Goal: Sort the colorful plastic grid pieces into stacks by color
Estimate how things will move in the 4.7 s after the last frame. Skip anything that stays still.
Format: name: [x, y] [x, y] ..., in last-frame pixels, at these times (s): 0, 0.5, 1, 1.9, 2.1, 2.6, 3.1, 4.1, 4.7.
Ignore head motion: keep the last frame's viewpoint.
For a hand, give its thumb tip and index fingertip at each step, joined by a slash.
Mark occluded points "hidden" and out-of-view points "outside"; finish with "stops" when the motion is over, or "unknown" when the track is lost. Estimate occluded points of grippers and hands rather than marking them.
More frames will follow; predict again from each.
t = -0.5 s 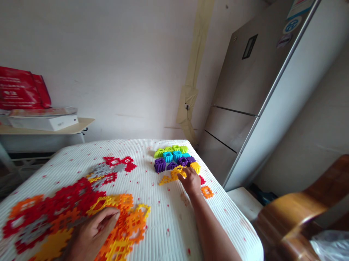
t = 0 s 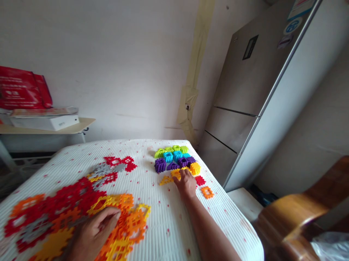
yellow plastic grid piece: [94, 178] [94, 178] [94, 178] hidden hidden [108, 179] [128, 197] [146, 182] [186, 171]
left hand: [118, 216]/[120, 217] [118, 216]/[119, 216] [79, 198]/[86, 198] [100, 177]/[95, 173] [100, 175]/[96, 169] [101, 186]/[105, 171] [121, 201]/[124, 201] [122, 207]/[128, 202] [127, 213]/[131, 211]
right hand: [176, 177]/[179, 174] [176, 178]/[179, 174] [175, 175]/[177, 170] [175, 174]/[176, 172] [175, 174]/[176, 172] [173, 175]/[172, 174] [136, 213]/[133, 197] [151, 192]/[152, 178] [189, 176]/[188, 174]

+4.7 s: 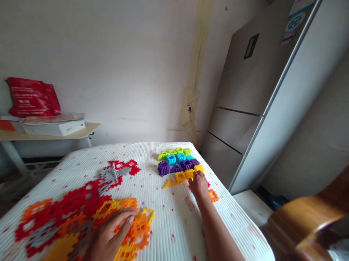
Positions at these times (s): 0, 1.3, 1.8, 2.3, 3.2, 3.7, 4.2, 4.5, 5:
yellow grid piece with round hole: [105, 210] [105, 210] [106, 207] [106, 205] [121, 207] [127, 210] [129, 210] [147, 190] [184, 166]
left hand: [132, 218]/[135, 215] [130, 219]/[134, 216] [106, 213]/[109, 202] [104, 214]/[106, 210] [111, 208]/[112, 205] [119, 209]/[119, 208] [121, 210]/[120, 208] [121, 210]/[122, 205] [126, 214]/[128, 212]
right hand: [193, 179]/[192, 177] [191, 176]/[190, 178] [189, 174]/[187, 174] [186, 175]/[184, 176] [168, 185]/[165, 183] [127, 227]/[133, 204] [133, 222]/[134, 202] [149, 201]/[152, 187] [184, 172]/[187, 166]

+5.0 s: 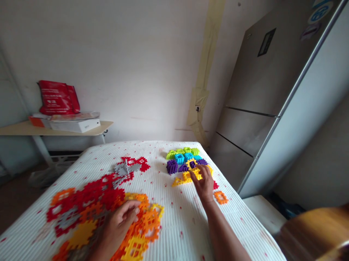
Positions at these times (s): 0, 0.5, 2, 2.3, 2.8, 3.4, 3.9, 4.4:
yellow grid piece with round hole: [193, 165] [211, 162] hidden hidden hidden hidden hidden hidden
left hand: [138, 208]/[139, 206] [137, 209]/[139, 207] [139, 209]/[141, 208] [138, 209]/[140, 208] [134, 206]/[136, 205] [122, 198]/[130, 194] [125, 204]/[143, 192] [124, 201]/[134, 181]
right hand: [192, 172]/[195, 166] [209, 167]/[213, 164] [189, 178]/[192, 176] [189, 179]/[192, 177] [188, 177]/[192, 173] [187, 176]/[186, 175] [186, 177]/[184, 176] [184, 178]/[182, 178]

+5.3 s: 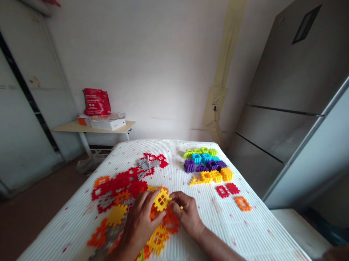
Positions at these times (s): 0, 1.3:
yellow grid piece with window pattern: [161, 200] [167, 208]
left hand: [158, 206]/[160, 190] [158, 207]/[163, 202]

